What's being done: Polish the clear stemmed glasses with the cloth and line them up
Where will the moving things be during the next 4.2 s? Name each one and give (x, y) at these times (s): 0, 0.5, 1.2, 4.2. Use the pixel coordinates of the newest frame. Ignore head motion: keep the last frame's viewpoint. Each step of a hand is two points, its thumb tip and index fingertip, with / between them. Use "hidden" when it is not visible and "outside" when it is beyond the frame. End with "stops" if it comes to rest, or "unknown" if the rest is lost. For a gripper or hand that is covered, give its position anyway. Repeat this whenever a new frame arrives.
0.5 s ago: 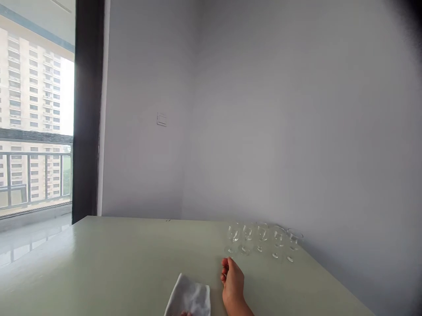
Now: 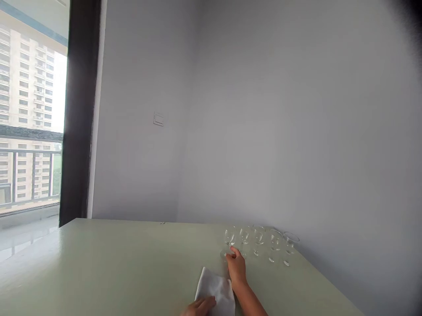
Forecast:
clear stemmed glass: (230, 241) (212, 248) (185, 267) (78, 243)
clear stemmed glass: (244, 239) (244, 239) (243, 241) (53, 267)
right hand: (227, 254)/(229, 249) (208, 255)/(206, 256) (233, 253)/(234, 252) (154, 296)/(153, 297)

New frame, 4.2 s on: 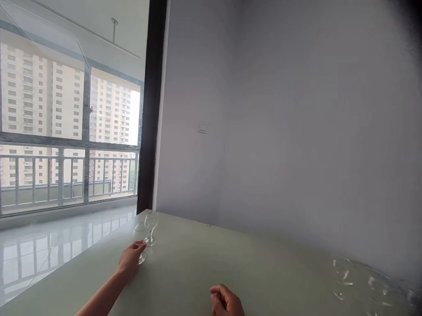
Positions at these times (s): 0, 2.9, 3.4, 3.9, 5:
clear stemmed glass: (342, 278) hidden hidden hidden (128, 256)
clear stemmed glass: (378, 294) (386, 295) (330, 271) (229, 258) (225, 274)
right hand: (211, 294)/(209, 295) (371, 300)/(376, 301) (317, 266)/(318, 267) (216, 267)/(215, 267) (211, 278)/(210, 280)

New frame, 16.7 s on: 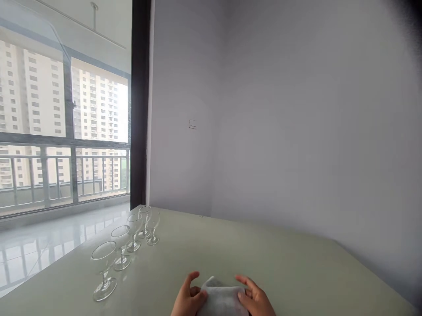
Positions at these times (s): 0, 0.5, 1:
left hand: (209, 288)/(204, 276) (168, 267)/(165, 261) (109, 273)/(101, 264)

